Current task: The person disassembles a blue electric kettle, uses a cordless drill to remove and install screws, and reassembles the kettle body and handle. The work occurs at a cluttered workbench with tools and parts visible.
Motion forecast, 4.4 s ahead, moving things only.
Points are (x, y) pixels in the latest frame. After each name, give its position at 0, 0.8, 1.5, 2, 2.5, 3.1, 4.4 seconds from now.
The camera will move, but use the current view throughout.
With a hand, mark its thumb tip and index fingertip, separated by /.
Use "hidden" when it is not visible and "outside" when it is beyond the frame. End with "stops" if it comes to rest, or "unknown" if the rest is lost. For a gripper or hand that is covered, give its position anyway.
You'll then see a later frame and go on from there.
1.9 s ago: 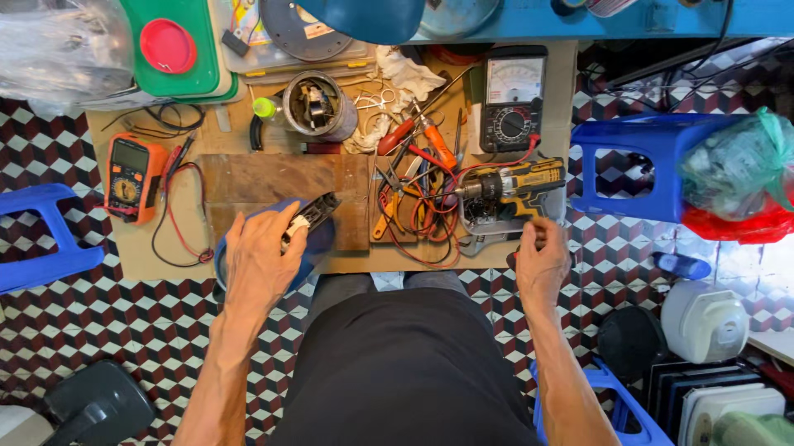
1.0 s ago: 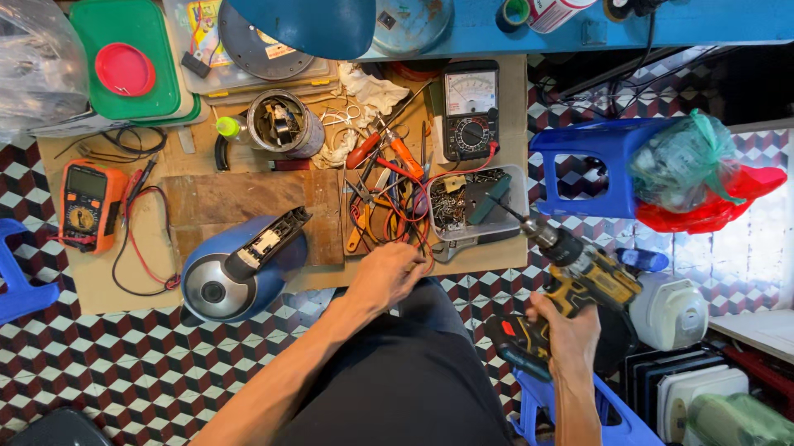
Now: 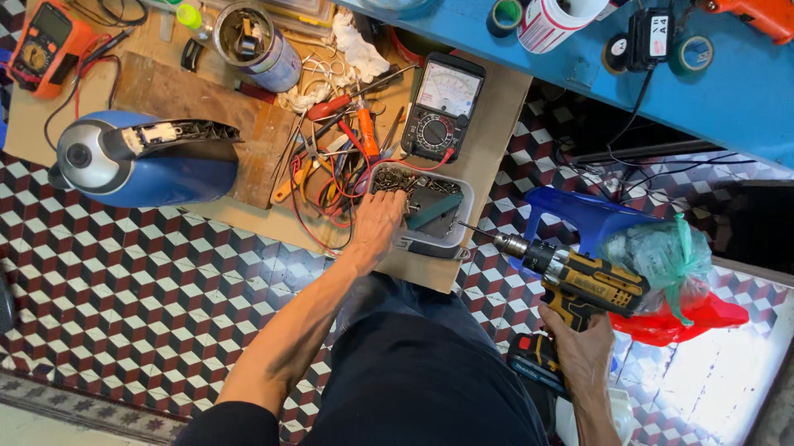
yellow and black cordless drill: (578, 289) (590, 286) (566, 281) (546, 261) (551, 264) (562, 277) (555, 274)
dark green plastic piece: (434, 211) (426, 222) (420, 231) (415, 234) (410, 208) (428, 227) (428, 227)
left hand: (395, 223)/(398, 207) (415, 239)/(418, 231) (395, 230)/(396, 225) (387, 239)/(394, 230) (386, 217)/(388, 209) (431, 219)/(424, 175) (431, 208)/(426, 180)
right hand: (543, 308)/(561, 298) (550, 302)/(567, 297) (534, 298)/(549, 291) (516, 283)/(535, 274) (519, 285)/(532, 280) (528, 292)/(547, 283) (523, 294)/(548, 286)

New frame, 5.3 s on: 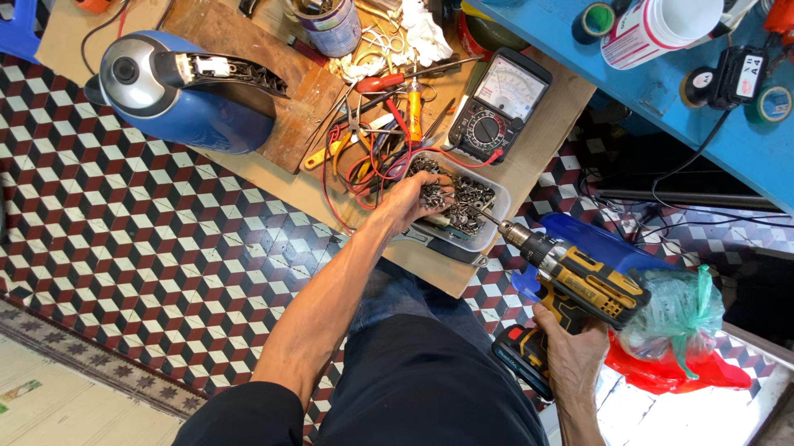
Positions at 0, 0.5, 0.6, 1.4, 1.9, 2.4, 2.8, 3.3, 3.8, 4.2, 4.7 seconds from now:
yellow and black cordless drill: (577, 291) (576, 277) (575, 275) (567, 275) (567, 278) (563, 281) (561, 279) stops
left hand: (433, 176)/(449, 181) (420, 178)/(440, 180) (418, 178)/(439, 180) (421, 177)/(436, 178) (439, 191)/(439, 180) (430, 181)/(439, 181) (421, 175)/(437, 181) (415, 172)/(437, 179) (433, 205)/(438, 177) (431, 211)/(437, 178) (433, 216)/(440, 180)
right hand: (539, 310)/(566, 300) (538, 299)/(569, 289) (536, 298)/(567, 288) (530, 299)/(559, 288) (530, 300)/(557, 290) (528, 302)/(556, 291) (526, 302)/(551, 291) (521, 301)/(544, 290) stops

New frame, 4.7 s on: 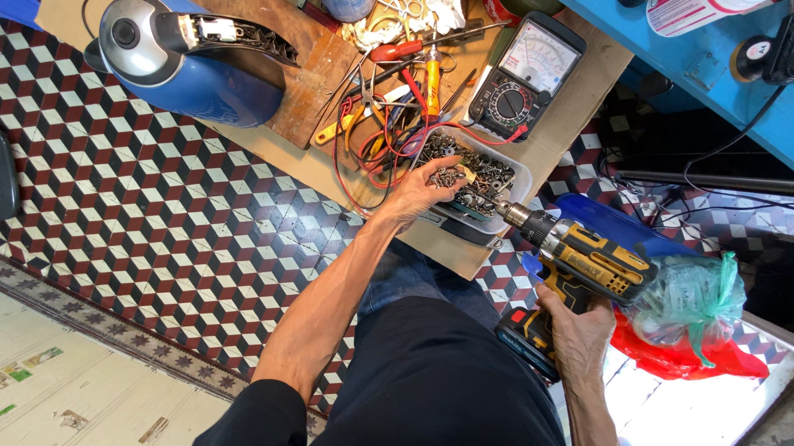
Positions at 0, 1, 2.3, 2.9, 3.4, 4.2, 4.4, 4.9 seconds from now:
yellow and black cordless drill: (581, 269) (582, 268) (566, 259) (579, 262) (579, 265) (583, 267) (574, 256) (581, 265)
left hand: (452, 197)/(460, 159) (453, 194)/(460, 155) (455, 198)/(458, 155) (452, 194)/(451, 152) (452, 194)/(448, 150) (463, 211)/(462, 179) (475, 197)/(470, 177) (482, 177)/(478, 165)
right hand: (543, 289)/(565, 282) (544, 289)/(569, 279) (530, 281)/(552, 271) (540, 281)/(561, 271) (540, 283)/(564, 276) (542, 287)/(565, 276) (544, 279)/(570, 269) (548, 288)/(573, 277)

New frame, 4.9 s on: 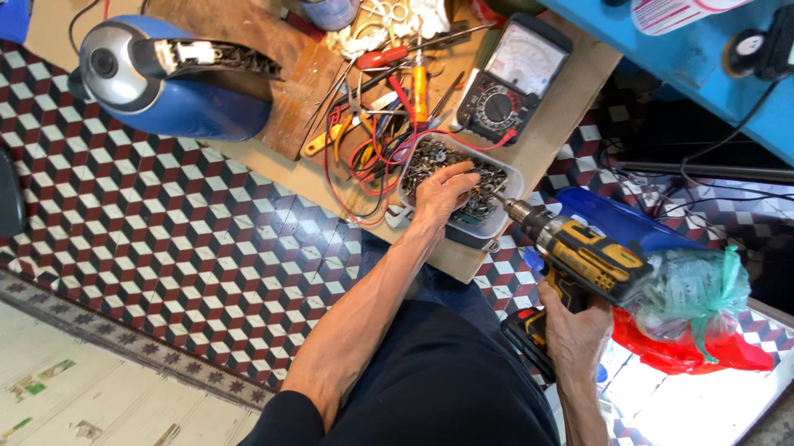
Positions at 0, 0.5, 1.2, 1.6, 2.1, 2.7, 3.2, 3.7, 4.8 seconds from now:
yellow and black cordless drill: (578, 264) (587, 270) (597, 280) (592, 263) (588, 231) (520, 186) (511, 184) (511, 187) (499, 154)
small metal screw: hidden hidden (465, 173) (450, 159) (429, 140) (328, 90) (328, 90) (335, 96) hidden
left hand: (476, 179)/(471, 166) (462, 171)/(464, 161) (449, 175)/(455, 157) (458, 184)/(464, 166) (421, 152)/(431, 143) (312, 97)/(334, 105) (313, 82)/(344, 96) (321, 86)/(345, 103) (235, 137)/(247, 132)
right hand: (546, 288)/(571, 276) (548, 291)/(571, 282) (556, 296)/(573, 286) (553, 284)/(566, 276) (520, 259)/(530, 233) (481, 204)/(496, 177) (468, 204)/(477, 191) (472, 220)/(478, 195) (462, 173)/(471, 150)

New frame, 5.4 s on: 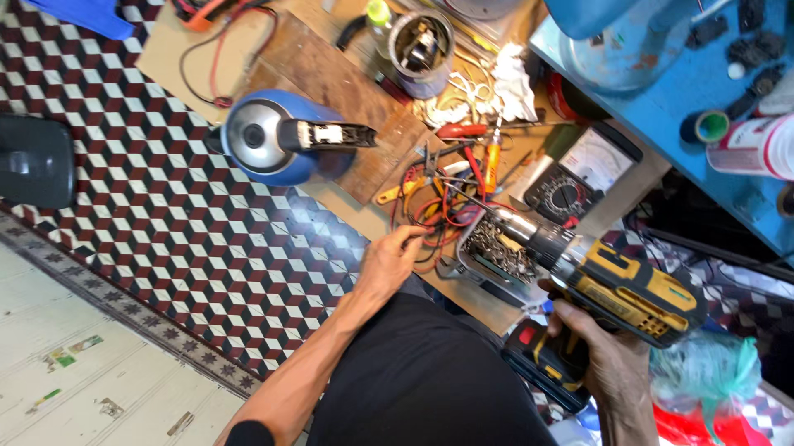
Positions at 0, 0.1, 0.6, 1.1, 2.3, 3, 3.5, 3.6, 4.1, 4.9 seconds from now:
yellow and black cordless drill: (608, 301) (618, 317) (645, 372) (653, 368) (658, 369) (660, 374) (659, 365) (661, 362) (644, 354) (606, 305)
small metal screw: hidden hidden hidden hidden hidden hidden (501, 232) (498, 229) (487, 224) (404, 180)
left hand: (420, 242)/(422, 232) (448, 248)/(450, 238) (493, 240)/(484, 210) (485, 218)/(480, 208) (483, 213)/(486, 208) (491, 220)/(487, 219) (487, 238)/(494, 227) (484, 238)/(494, 224) (476, 233)/(484, 217) (398, 187)/(401, 177)
right hand: (564, 307)/(568, 290) (581, 324)/(586, 307) (609, 369)/(619, 345) (617, 370)/(622, 347) (624, 371)/(628, 348) (624, 374)/(630, 351) (626, 366)/(633, 339) (623, 364)/(632, 336) (611, 357)/(621, 329) (574, 312)/(581, 284)

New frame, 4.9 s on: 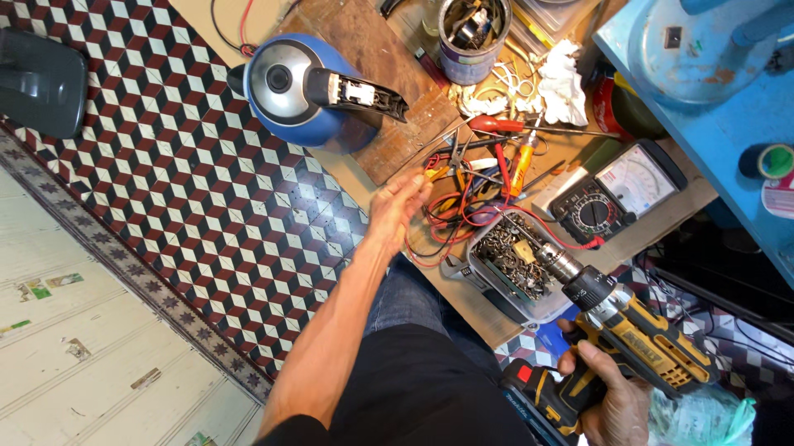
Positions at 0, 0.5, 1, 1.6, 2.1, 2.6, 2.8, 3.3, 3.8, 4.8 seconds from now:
yellow and black cordless drill: (620, 344) (615, 330) (608, 328) (617, 391) (638, 413) (649, 407) (654, 409) (645, 391) (638, 398) (641, 406)
small metal screw: (424, 173) (414, 147) hidden hidden hidden hidden hidden hidden hidden hidden
left hand: (418, 179)/(422, 170) (415, 145)/(412, 144) (422, 174)/(428, 173) (492, 258)/(508, 262) (526, 271)/(537, 276) (508, 241)/(502, 235) (507, 233)/(499, 229) (548, 266)/(542, 262) (516, 229)/(511, 216) (531, 251)/(525, 247)
right hand: (584, 345)/(596, 317) (576, 335)/(593, 302) (568, 333)/(586, 299) (579, 390)/(587, 366) (604, 409)/(612, 389) (614, 407)/(619, 386) (619, 407)/(624, 387) (610, 389)/(617, 373) (607, 399)/(612, 381) (606, 405)/(617, 387)

